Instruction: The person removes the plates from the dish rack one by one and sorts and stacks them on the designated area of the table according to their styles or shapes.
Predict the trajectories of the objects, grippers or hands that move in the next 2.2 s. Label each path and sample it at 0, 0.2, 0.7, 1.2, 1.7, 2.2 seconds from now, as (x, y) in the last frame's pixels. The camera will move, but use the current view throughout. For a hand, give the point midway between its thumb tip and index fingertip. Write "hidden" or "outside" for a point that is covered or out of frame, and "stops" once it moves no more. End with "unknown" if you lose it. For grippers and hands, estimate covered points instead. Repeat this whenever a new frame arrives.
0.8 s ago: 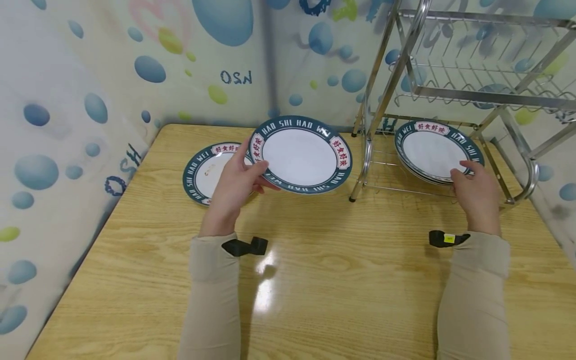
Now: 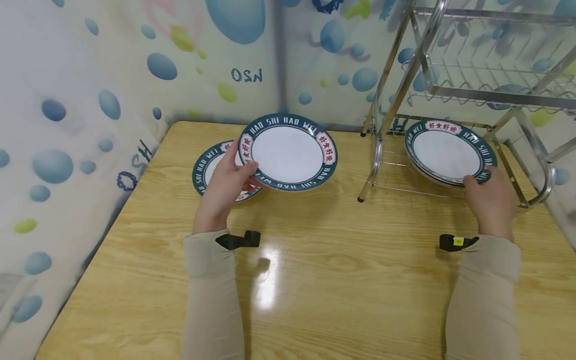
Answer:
white plate with teal lettered rim: (287, 152) (286, 150) (278, 153) (264, 153) (256, 157) (249, 157)
left hand: (244, 146) (243, 147) (234, 150) (223, 152) (218, 156) (213, 158)
right hand: (476, 172) (478, 171) (478, 171) (480, 172) (482, 174) (466, 190)

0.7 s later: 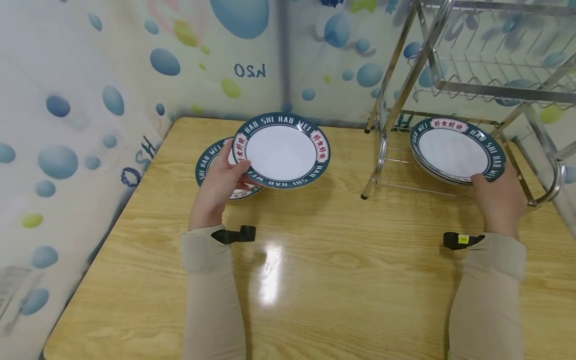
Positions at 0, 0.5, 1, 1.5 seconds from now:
white plate with teal lettered rim: (281, 150) (267, 150) (259, 154) (252, 154)
left hand: (237, 147) (226, 149) (221, 153) (216, 155)
right hand: (485, 168) (486, 170) (489, 172) (472, 188)

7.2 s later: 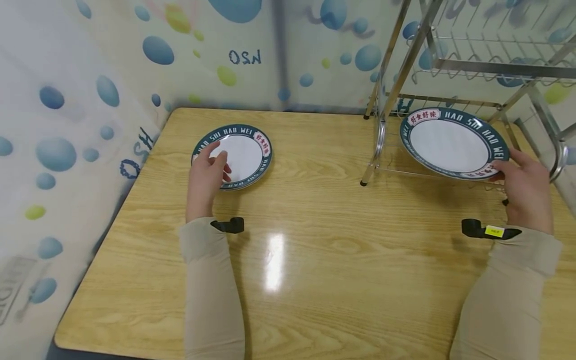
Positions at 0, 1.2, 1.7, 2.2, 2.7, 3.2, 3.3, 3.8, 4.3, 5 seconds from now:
white plate with teal lettered rim: (455, 144) (447, 141) (444, 145) (441, 150) (438, 154) (435, 156) (433, 158) (422, 163) (413, 165) (403, 166)
left hand: (218, 145) (247, 150) (248, 150) (251, 145) (269, 146) (289, 154) (291, 154) (311, 155) (330, 163) (344, 171)
right hand: (496, 152) (493, 140) unknown

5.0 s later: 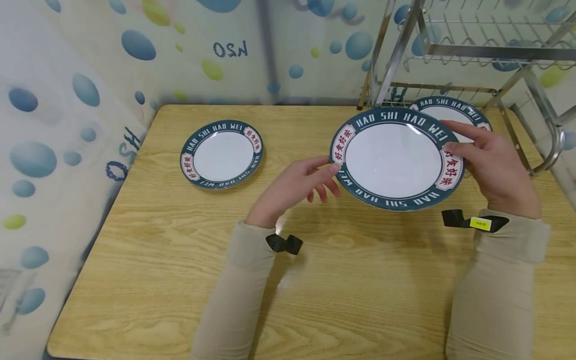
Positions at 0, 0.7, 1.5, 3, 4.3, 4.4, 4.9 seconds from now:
white plate with teal lettered rim: (397, 159) (388, 157) (378, 153) (359, 151) (351, 151) stops
left hand: (335, 167) (336, 157) (328, 150) (308, 143) (300, 144) stops
right hand: (438, 135) (432, 135) (425, 135) (433, 131) (439, 131) (441, 131) (448, 133)

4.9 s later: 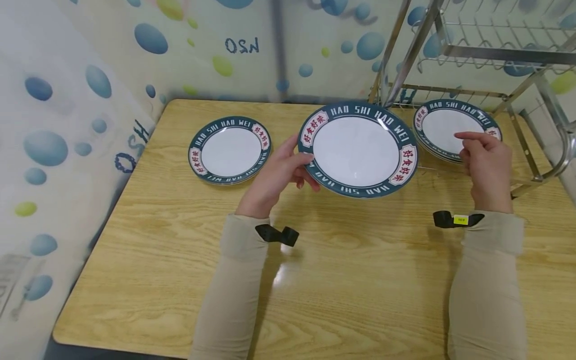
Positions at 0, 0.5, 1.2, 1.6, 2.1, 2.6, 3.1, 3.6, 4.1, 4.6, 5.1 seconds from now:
white plate with teal lettered rim: (357, 150) (352, 147) (345, 143) (342, 142) (335, 138) (308, 130) (282, 123) (254, 115) (248, 124) (242, 129) (236, 132)
right hand: (458, 136) (472, 138) (479, 138) (481, 141) (490, 144) (485, 146) stops

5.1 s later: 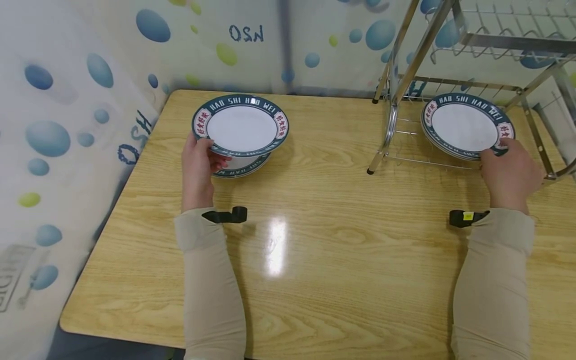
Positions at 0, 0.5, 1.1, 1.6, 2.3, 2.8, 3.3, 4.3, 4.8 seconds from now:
white plate with teal lettered rim: (240, 126) (236, 131) (235, 133) (233, 135) (233, 136) (233, 138) stops
white plate with teal lettered rim: (467, 125) (467, 125) (468, 126) (467, 126) (465, 130) (467, 127) (464, 130) (459, 135) (460, 136)
left hand: (204, 134) (200, 137) (199, 141) (196, 143) (197, 146) (193, 145) (190, 147) (190, 144) (196, 141)

